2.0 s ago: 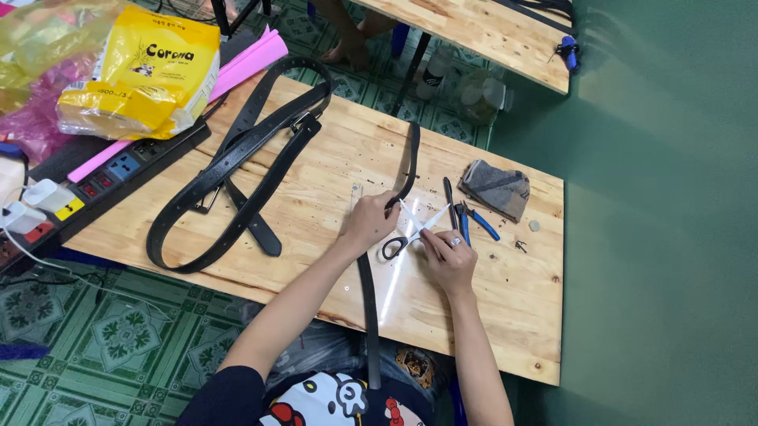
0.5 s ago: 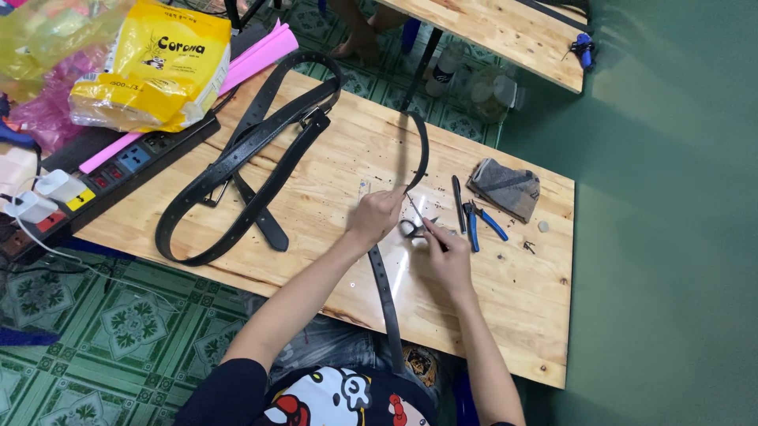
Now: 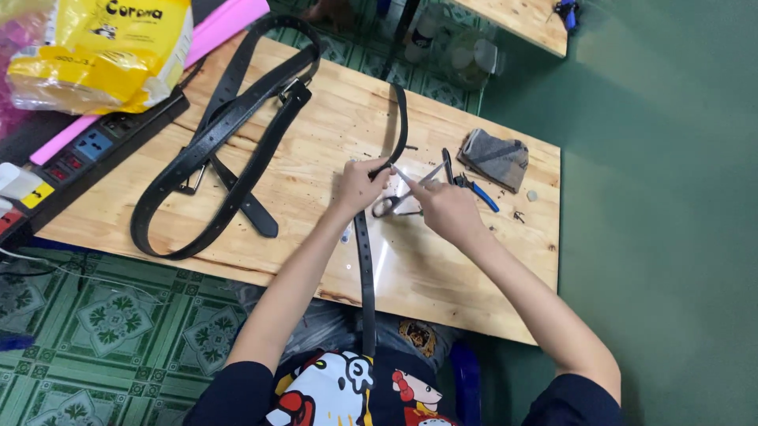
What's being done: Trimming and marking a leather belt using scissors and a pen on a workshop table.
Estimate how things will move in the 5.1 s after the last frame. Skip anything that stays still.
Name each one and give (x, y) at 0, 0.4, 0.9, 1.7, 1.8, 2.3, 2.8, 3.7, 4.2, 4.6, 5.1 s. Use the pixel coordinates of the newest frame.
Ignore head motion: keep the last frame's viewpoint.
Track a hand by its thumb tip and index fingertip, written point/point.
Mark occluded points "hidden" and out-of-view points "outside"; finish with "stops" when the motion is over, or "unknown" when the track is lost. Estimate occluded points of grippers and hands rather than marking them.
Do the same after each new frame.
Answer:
right hand: (424, 198)/(409, 186) (425, 190)/(414, 185) (416, 188)/(409, 175) (440, 189)/(422, 183) (437, 188)/(418, 182) (434, 187)/(417, 181) (437, 187)/(419, 178) (432, 196)/(415, 185) (422, 190)/(411, 180) (419, 189)/(411, 176) (436, 186)/(418, 180)

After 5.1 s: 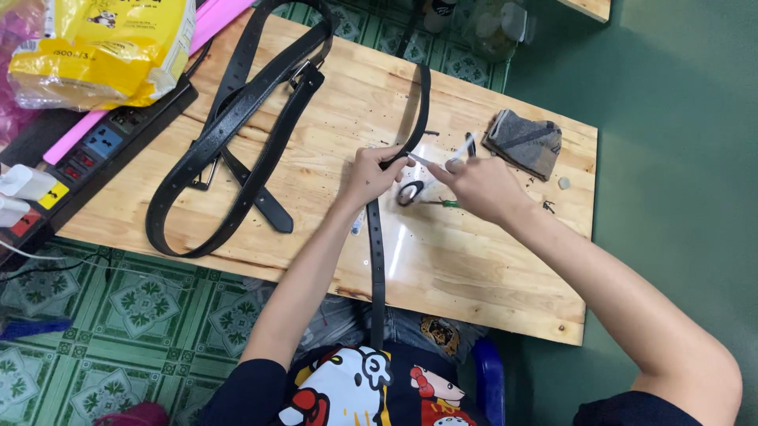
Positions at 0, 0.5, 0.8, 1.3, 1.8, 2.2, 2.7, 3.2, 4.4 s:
black-handled scissors: (439, 173) (438, 169) (439, 170) (441, 170) (447, 169) (462, 165) (463, 187) (459, 189) (450, 194)
left hand: (406, 161)/(413, 145) (412, 159)/(418, 148) (408, 161)/(413, 145) (407, 162)/(414, 149) (408, 160)/(415, 147) (401, 144)/(407, 136) (409, 147)/(418, 156) (418, 161)/(414, 152) (420, 167)/(412, 144)
right hand: (458, 179)/(439, 171) (458, 175)/(436, 167) (460, 169)/(443, 166) (446, 176)/(436, 160) (468, 174)/(445, 167) (474, 171)/(455, 161) (464, 196)/(458, 178) (460, 196)/(455, 179) (451, 201)/(445, 187)

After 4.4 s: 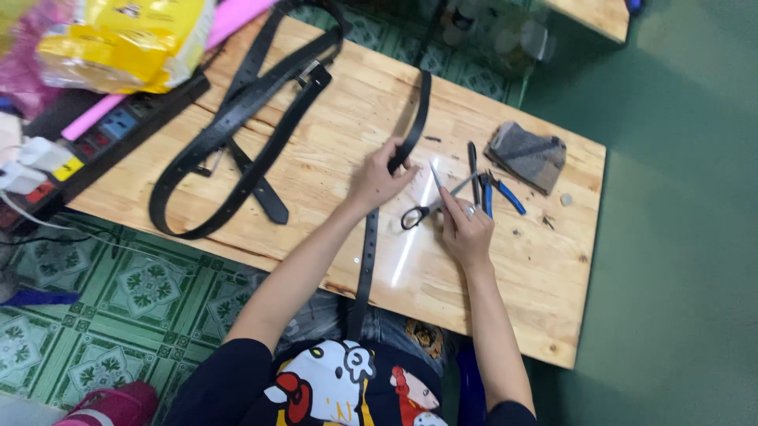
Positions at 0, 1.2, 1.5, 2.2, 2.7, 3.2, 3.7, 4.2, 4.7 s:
left hand: (416, 169)/(409, 147) (395, 158)/(402, 164) (398, 151)/(402, 149) (410, 153)/(411, 156) (406, 146)/(414, 156) (405, 151)/(409, 158) (398, 153)/(401, 164) (399, 156)/(402, 156) (403, 162)/(406, 155)
right hand: (445, 206)/(440, 191) (452, 196)/(451, 181) (451, 199)/(449, 183) (450, 193)/(446, 182) (448, 191)/(444, 189) (444, 194)/(439, 191) (443, 197)/(441, 192) (443, 198)/(442, 194) (450, 196)/(447, 191)

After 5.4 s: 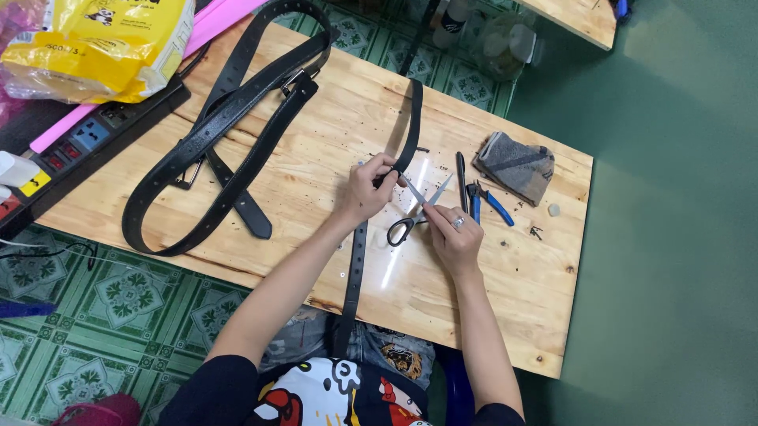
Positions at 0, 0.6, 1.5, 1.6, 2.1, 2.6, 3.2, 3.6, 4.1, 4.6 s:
black leather belt strap: (381, 182) (391, 192) (392, 193) (392, 193) (388, 192) (389, 191) (391, 190) (391, 189) (383, 182) (382, 179)
black-handled scissors: (426, 208) (429, 208) (451, 205) (436, 209) (463, 196) (434, 208) (456, 198) (429, 209) stops
right hand: (429, 211)/(423, 209) (434, 210)/(427, 207) (450, 206)/(449, 196) (435, 210)/(433, 204) (461, 199)/(464, 188) (431, 212)/(432, 203) (450, 203)/(454, 194) (428, 212)/(427, 204) stops

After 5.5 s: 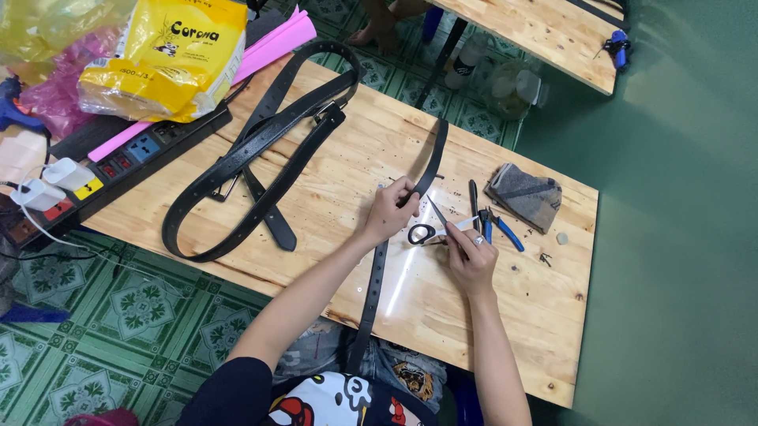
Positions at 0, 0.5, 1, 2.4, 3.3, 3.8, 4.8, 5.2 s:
left hand: (417, 195)/(418, 201) (416, 195)/(419, 202) (417, 194)/(421, 200) (426, 201)/(434, 195) (420, 202)/(425, 192) (420, 207)/(429, 198) stops

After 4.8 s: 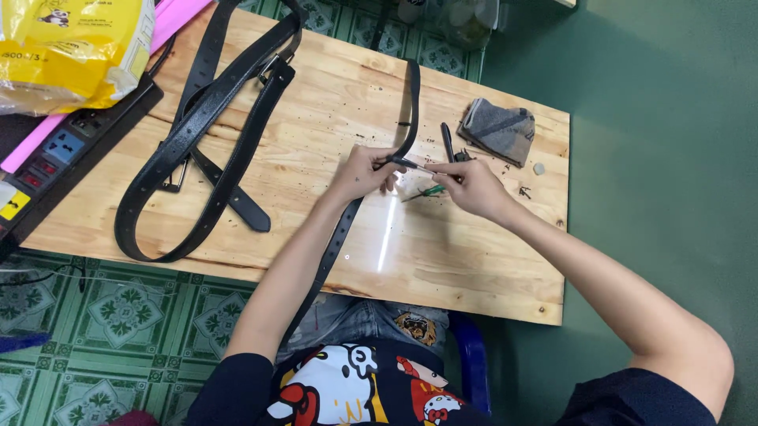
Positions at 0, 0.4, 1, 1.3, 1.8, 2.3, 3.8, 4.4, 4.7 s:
right hand: (436, 176)/(424, 166) (434, 177)/(424, 165) (428, 177)/(418, 166) (455, 172)/(432, 166) (438, 186)/(433, 166) (426, 175)/(435, 161) (427, 188)/(438, 181) (442, 182)/(439, 179) (425, 188)/(439, 186)

